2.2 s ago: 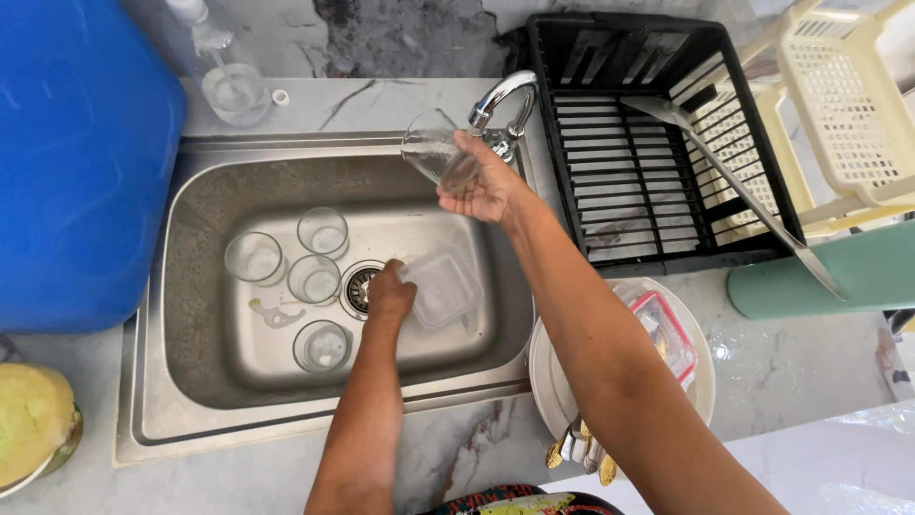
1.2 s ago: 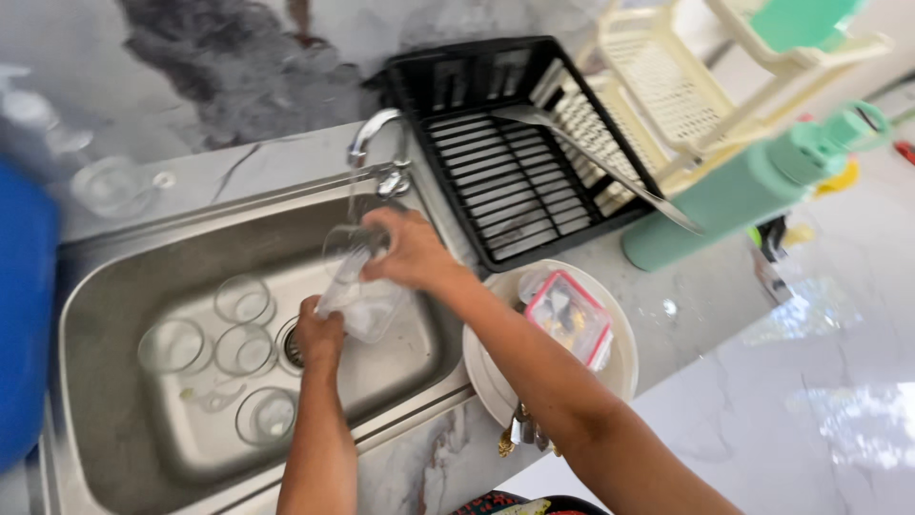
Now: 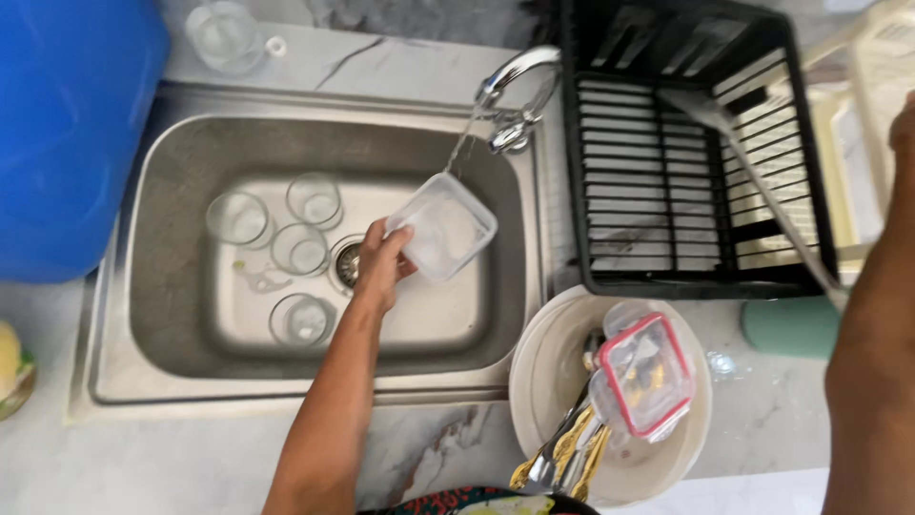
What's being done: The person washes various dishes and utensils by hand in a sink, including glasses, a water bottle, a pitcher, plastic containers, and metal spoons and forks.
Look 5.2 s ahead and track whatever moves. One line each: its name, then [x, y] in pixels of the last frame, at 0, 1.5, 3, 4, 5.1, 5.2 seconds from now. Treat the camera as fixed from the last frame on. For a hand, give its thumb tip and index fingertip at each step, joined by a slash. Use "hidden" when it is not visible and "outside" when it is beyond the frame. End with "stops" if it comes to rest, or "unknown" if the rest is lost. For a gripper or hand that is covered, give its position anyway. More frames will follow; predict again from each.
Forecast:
clear square plastic container: [442, 226] [430, 201] [459, 329] [341, 251] [371, 279] [375, 281]
red-rimmed plastic lid: [645, 375] [645, 375] [576, 353] [421, 228] [404, 222] [404, 222]
stack of white plates: [609, 396] [609, 396] [545, 374] [405, 261] stops
chrome faucet: [518, 97] [511, 79] [506, 100] stops
left hand: [408, 238]/[403, 230] [425, 221]/[384, 202] [409, 334]/[436, 319] [318, 258]/[311, 244] [368, 284]/[345, 270] [369, 285]/[346, 272]

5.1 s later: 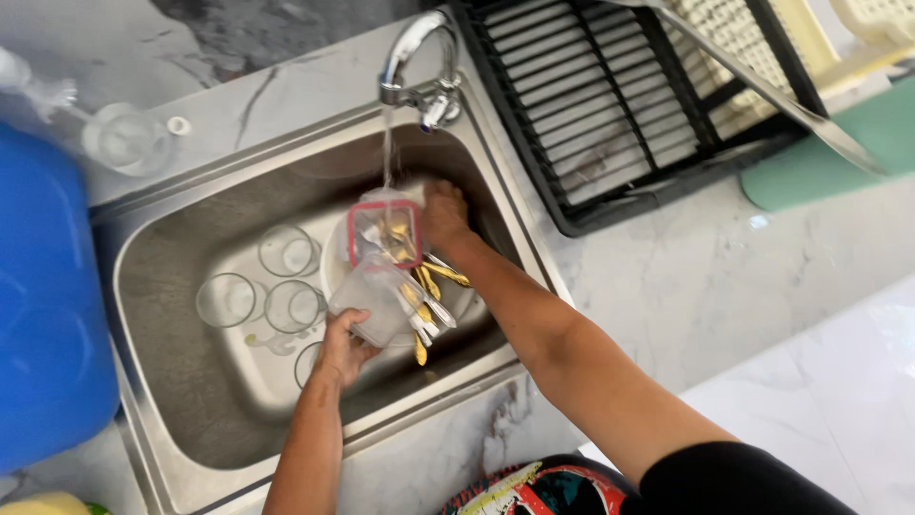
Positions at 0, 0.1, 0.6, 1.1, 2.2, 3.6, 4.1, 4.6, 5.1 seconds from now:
clear square plastic container: [375, 302] [380, 302] [359, 297] [336, 261] [395, 211] [371, 193] [393, 211] [601, 81] [606, 138]
left hand: [373, 311]/[348, 302] [375, 310]/[350, 303] [352, 327]/[335, 315] [344, 286]/[318, 280] [401, 229]/[362, 229] [376, 266]/[321, 220] [373, 330]/[316, 300] [389, 310]/[342, 279] [382, 261]/[351, 250]
right hand: [423, 213]/[418, 202] [414, 229]/[416, 221] [632, 313]/[672, 276] [445, 302]/[423, 282] [402, 112]/[389, 98] [405, 236]/[405, 214] [458, 199]/[433, 238] [604, 142]/[629, 115] [593, 167]/[606, 172]

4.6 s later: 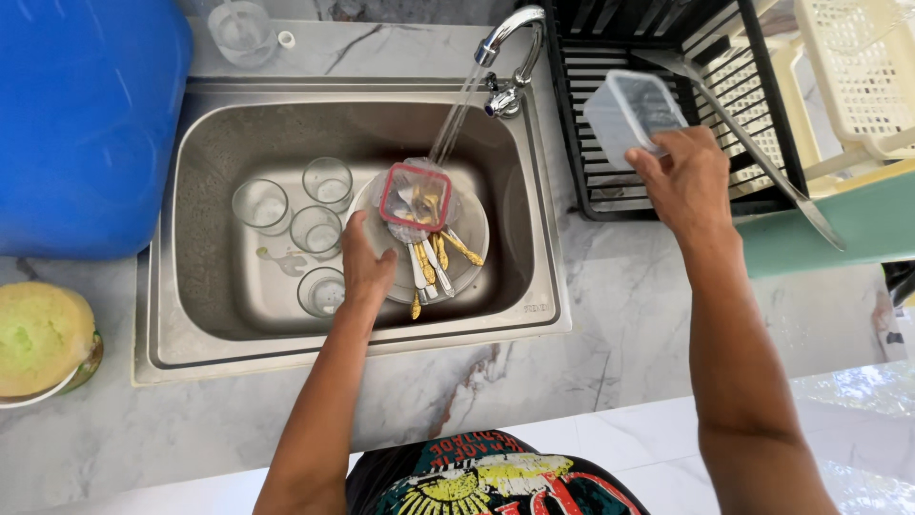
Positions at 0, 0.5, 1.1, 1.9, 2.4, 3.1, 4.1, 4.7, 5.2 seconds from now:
clear square plastic container: [635, 119] [627, 158] [634, 161] stops
red-rimmed plastic lid: [415, 197] [414, 197] [435, 177] [444, 169] [459, 150] [745, 129] [763, 148] [733, 160] [733, 160]
left hand: [397, 259]/[366, 218] [403, 219]/[379, 201] [404, 197]/[384, 171] [425, 165]/[425, 155] [389, 154]/[404, 146] [377, 204]/[391, 200] [387, 251]/[384, 236] [401, 257]/[404, 257] [392, 233]/[383, 222]
right hand: [625, 162]/[650, 148] [613, 172]/[622, 182] [483, 202]/[498, 178] [470, 206]/[459, 198] [480, 182]/[480, 168] [786, 134]/[813, 96] [682, 172]/[656, 152] [423, 208]/[431, 209] [435, 207]/[441, 210]

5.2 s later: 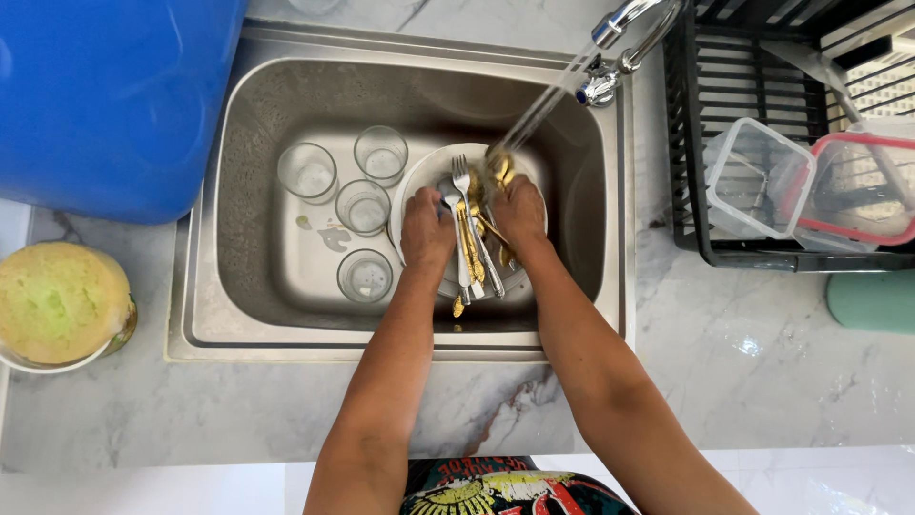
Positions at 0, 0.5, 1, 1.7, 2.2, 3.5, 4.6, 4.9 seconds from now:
bunch of gold spoons: [502, 186] [520, 140] [543, 135] [482, 137] [480, 157] [498, 144] [479, 170] [495, 159]
silver fork: [469, 207] hidden hidden hidden hidden hidden [528, 141] [514, 152]
left hand: [451, 219]/[443, 205] [534, 126]/[536, 128] [562, 130]/[566, 125] [499, 126]/[500, 138] [502, 141]/[500, 145] [519, 109]/[521, 121] [509, 154]/[498, 145] [509, 127]/[509, 127]
right hand: [500, 195]/[506, 198] [525, 176]/[531, 161] [540, 162]/[528, 169] [480, 233]/[488, 236] [541, 180]/[537, 180] [534, 155]/[522, 153] [540, 174]/[533, 166] [519, 174]/[524, 159]

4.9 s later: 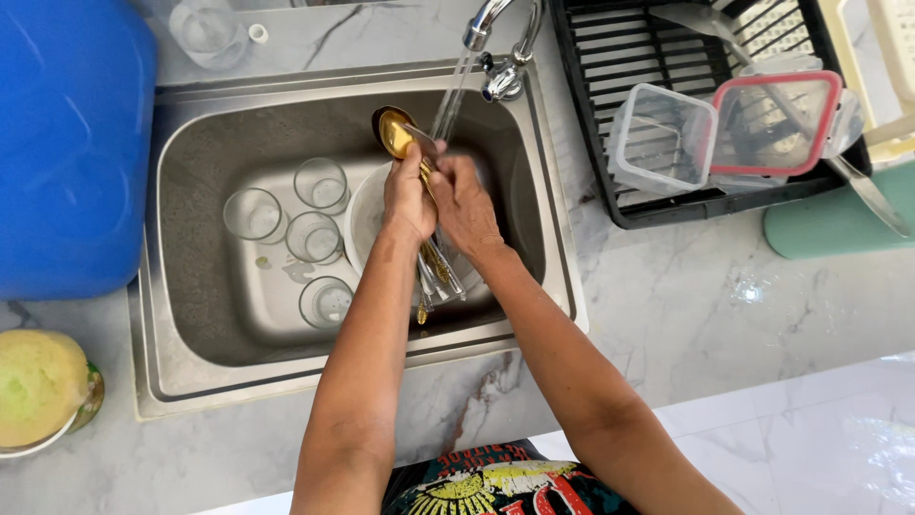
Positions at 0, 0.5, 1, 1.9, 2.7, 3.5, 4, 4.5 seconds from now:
bunch of gold spoons: [415, 164] [629, 107] [656, 133] [709, 162] stops
silver fork: [432, 154] [651, 97] [650, 128] [685, 151] stops
bunch of gold and silver cutlery: hidden hidden [416, 226] [411, 193] [444, 155] [453, 133] [419, 167] [395, 192]
left hand: [418, 132]/[423, 132] [419, 163]/[436, 145] [417, 236]/[404, 240] [426, 224]/[413, 222] [441, 119]/[447, 123] [432, 131]/[438, 106] [417, 143]/[427, 156] [397, 172]/[412, 164]
right hand: [437, 173]/[440, 159] [655, 177]/[650, 144] [645, 146]/[670, 146] [432, 194]/[430, 193] [462, 148]/[439, 154] [450, 156]/[450, 159] [444, 158]/[423, 177] [438, 145]/[439, 142]

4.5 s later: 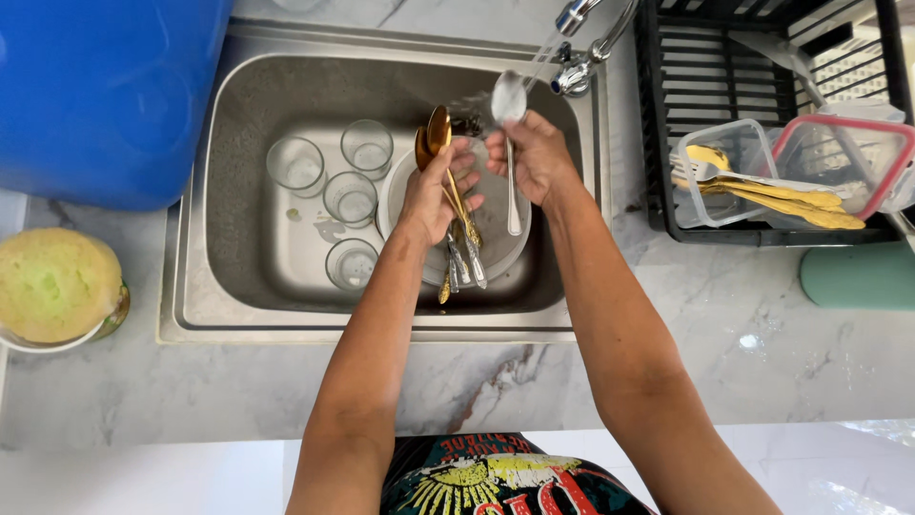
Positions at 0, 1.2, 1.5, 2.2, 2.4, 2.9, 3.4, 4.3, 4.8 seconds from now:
bunch of gold and silver cutlery: [446, 169] [439, 176] [446, 177] [415, 190] [441, 191] [501, 154] [500, 174] [756, 185] [774, 193]
gold and silver spoon pair: hidden hidden hidden hidden hidden hidden hidden [448, 228] [428, 205]
left hand: [454, 148]/[467, 144] [456, 164]/[459, 162] [462, 158]/[466, 160] [435, 172]/[422, 174] [460, 165]/[452, 170] [505, 133]/[517, 133] [508, 134]/[496, 115] [435, 219]/[426, 214] [433, 212]/[422, 202]
right hand: [498, 129]/[499, 127] [487, 142]/[488, 132] [481, 122]/[474, 130] [498, 192]/[496, 193] [493, 191]/[489, 193] [500, 181]/[505, 162] [489, 203]/[491, 199] [802, 224]/[791, 232] [610, 181]/[605, 165]

